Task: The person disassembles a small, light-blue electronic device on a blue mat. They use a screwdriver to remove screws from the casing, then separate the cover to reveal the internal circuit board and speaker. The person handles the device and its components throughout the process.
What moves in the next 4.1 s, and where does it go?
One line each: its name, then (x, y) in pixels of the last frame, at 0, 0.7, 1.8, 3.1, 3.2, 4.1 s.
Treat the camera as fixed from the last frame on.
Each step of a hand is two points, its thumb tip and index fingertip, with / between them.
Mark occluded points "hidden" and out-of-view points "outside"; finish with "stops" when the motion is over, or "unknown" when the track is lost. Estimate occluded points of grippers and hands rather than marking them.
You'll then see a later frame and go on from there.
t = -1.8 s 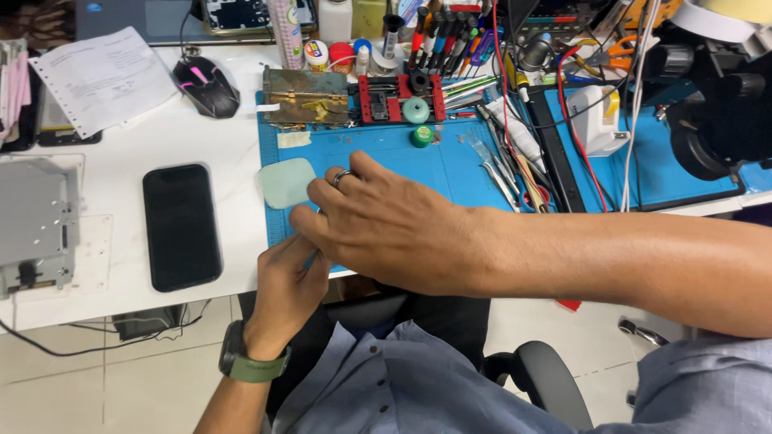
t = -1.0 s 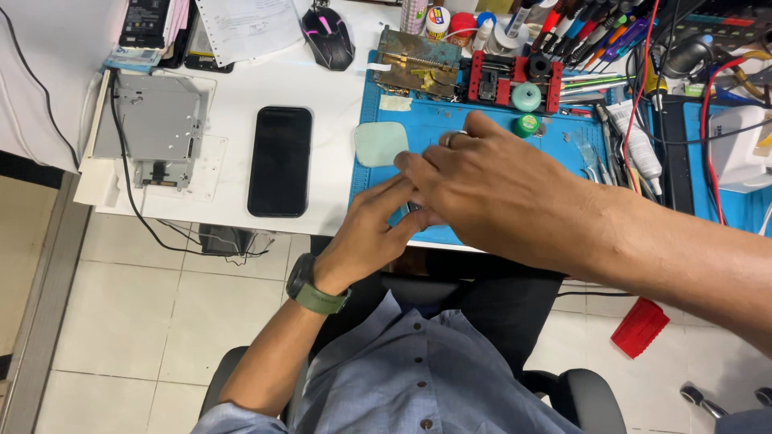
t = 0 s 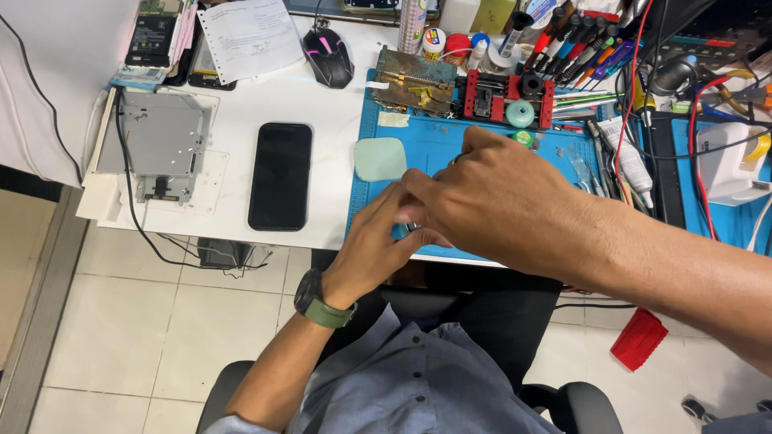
light-blue speaker casing: (403, 229) (414, 215) (506, 189) (430, 135) (407, 140) (420, 198)
black speaker module with green circuit board: hidden (423, 211) hidden (458, 142) (423, 141) (425, 213)
red-handled screwdriver: hidden hidden (676, 214) (589, 214) (579, 213) (583, 201)
left hand: (445, 239)/(434, 200) (438, 258)/(401, 178) (480, 215)/(533, 176) (435, 148)/(423, 101) (384, 138)/(403, 122) (391, 201)/(434, 179)
right hand: (400, 226)/(435, 202) (447, 215)/(446, 220) (727, 222)/(713, 211) (600, 239)/(606, 226) (588, 241)/(596, 227) (601, 228)/(612, 227)

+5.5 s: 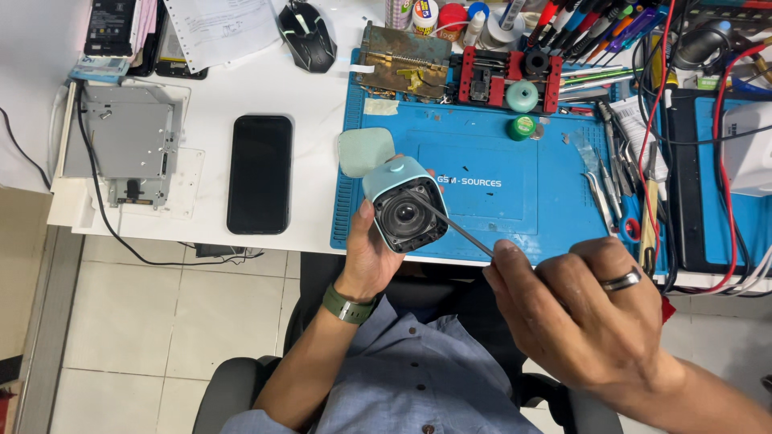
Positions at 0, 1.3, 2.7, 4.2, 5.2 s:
light-blue speaker casing: (401, 198) (391, 196) (396, 190) (398, 195) (421, 180)
black speaker module with green circuit board: (410, 215) (402, 205) (407, 195) (419, 200) (450, 187)
red-handled screwdriver: (476, 242) hidden (402, 194) (453, 188) (624, 216)
left hand: (369, 211)/(404, 171) (365, 201)/(390, 169) (369, 195)/(386, 161) (395, 208)/(391, 171) (449, 215)/(400, 152)
right hand: (491, 279)/(507, 257) (446, 201)/(419, 185) (464, 188)/(443, 167) (469, 193)/(468, 166) (564, 211)/(551, 190)

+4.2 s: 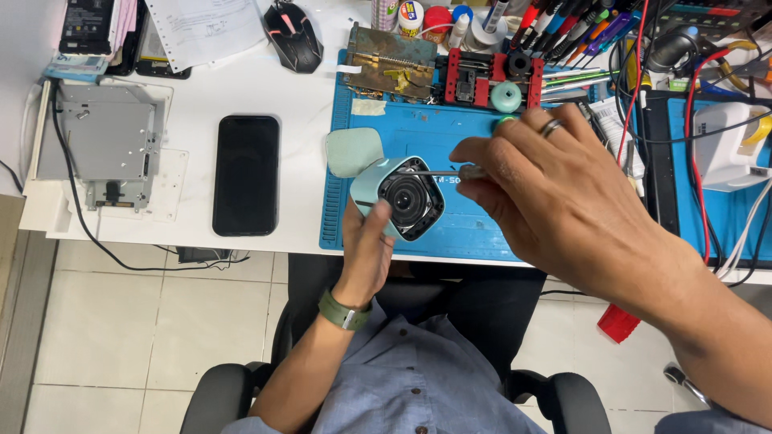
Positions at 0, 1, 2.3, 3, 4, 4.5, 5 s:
light-blue speaker casing: (388, 194) (423, 181) (457, 174) (441, 147) (370, 206) (383, 205) (365, 224)
black speaker module with green circuit board: (409, 199) (440, 185) hidden hidden (384, 209) (392, 206) (369, 223)
red-handled screwdriver: (456, 172) (541, 192) (581, 195) (637, 280) (540, 161) (588, 157) (588, 157)
left hand: (386, 207)/(380, 170) (440, 213)/(389, 152) (426, 219)/(468, 155) (429, 192)/(437, 109) (376, 219)/(352, 167) (382, 218)/(360, 170) (354, 233)/(341, 189)
right hand: (460, 189)/(459, 162) (551, 206)/(538, 186) (508, 180)/(505, 176) (608, 244)/(632, 262) (515, 165)/(514, 152) (572, 171)/(603, 136) (442, 222)/(494, 184)

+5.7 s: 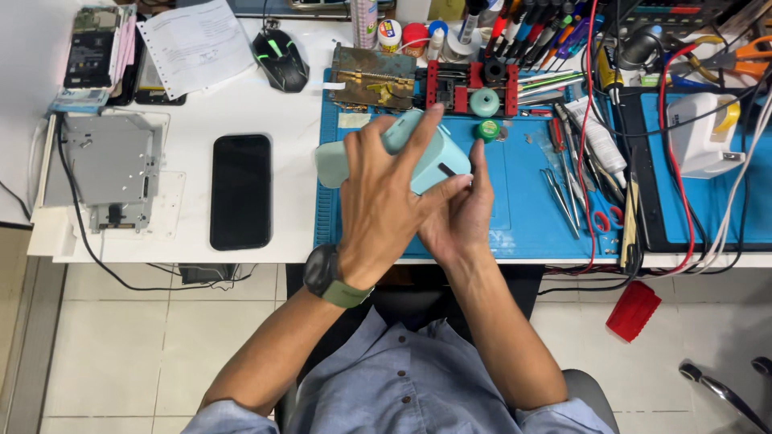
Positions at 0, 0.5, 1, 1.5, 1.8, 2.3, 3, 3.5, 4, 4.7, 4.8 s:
light-blue speaker casing: (428, 154) (423, 158) (407, 156) (370, 174) (380, 214) (367, 204) stops
black speaker module with green circuit board: (409, 196) (455, 169) (471, 176) (536, 204) (546, 215) (511, 253) (472, 275) (399, 290) (413, 300) (421, 306) (421, 307)
left hand: (469, 185)/(440, 116) (431, 165)/(403, 104) (406, 158)/(378, 92) (316, 161)/(347, 139) (377, 204)/(356, 181) (456, 329)/(414, 184) (460, 357)/(432, 234) (358, 294)/(389, 270) (377, 308)/(409, 284) (387, 313)/(415, 291) (385, 314)/(413, 292)
right hand: (480, 149)/(424, 139) (456, 188)/(450, 145) (499, 191)/(498, 150) (587, 202)/(492, 167) (576, 217)/(490, 180) (506, 230)/(479, 231) (510, 347)/(510, 240) (466, 315)/(467, 256) (464, 329)/(452, 249) (468, 344)/(459, 265) (468, 345)/(459, 265)

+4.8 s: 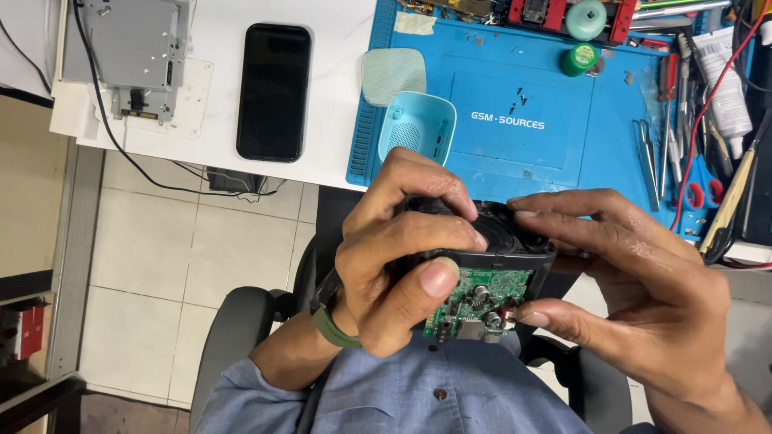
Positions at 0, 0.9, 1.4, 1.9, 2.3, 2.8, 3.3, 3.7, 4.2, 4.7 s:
black speaker module with green circuit board: (480, 268) (478, 254) (482, 239) (497, 233) (494, 235) (488, 238) (482, 241) (479, 250) (479, 251) (487, 205)
left hand: (444, 273)/(478, 249) (436, 245)/(464, 169) (454, 232)/(460, 161) (479, 225)/(480, 157) (488, 234)/(480, 162) (481, 232)/(480, 167) (476, 241)/(466, 170) (432, 236)/(458, 170) (424, 229)/(455, 172) (410, 175)/(512, 178)
right hand: (525, 320)/(532, 223) (511, 318)/(539, 198) (518, 302)/(533, 188) (530, 298)/(547, 186) (516, 296)/(548, 184) (529, 281)/(587, 247) (529, 288)/(558, 240) (528, 315)/(589, 265) (526, 317)/(589, 269) (513, 283)/(560, 168)

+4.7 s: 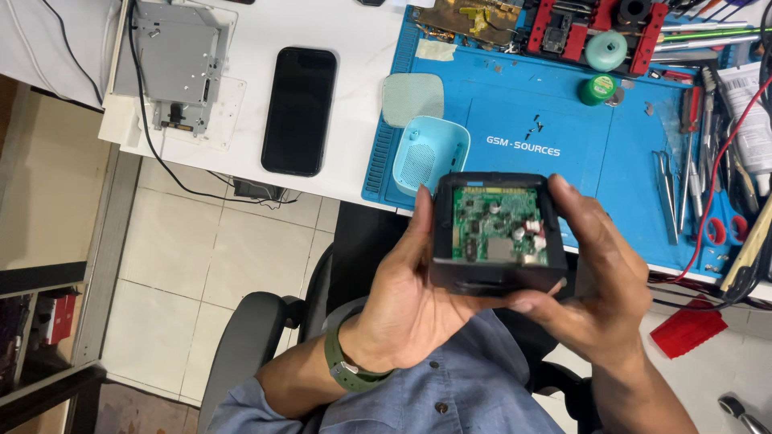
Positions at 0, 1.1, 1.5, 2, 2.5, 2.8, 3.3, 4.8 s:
black speaker module with green circuit board: (495, 233) (526, 298) (517, 262) (532, 243) (522, 242) (513, 240) (769, 213) (569, 223)
left hand: (421, 200)/(522, 207) (459, 378)/(510, 239) (497, 352)/(513, 189) (546, 314)/(540, 185) (541, 307)/(529, 181) (533, 303)/(521, 181) (432, 211)/(368, 139) (561, 292)/(538, 167)
right hand: (517, 311)/(569, 201) (584, 318)/(603, 304) (518, 332)/(558, 236) (589, 302)/(521, 230) (591, 277)/(505, 229) (581, 275)/(500, 226) outside (584, 284)/(606, 194)

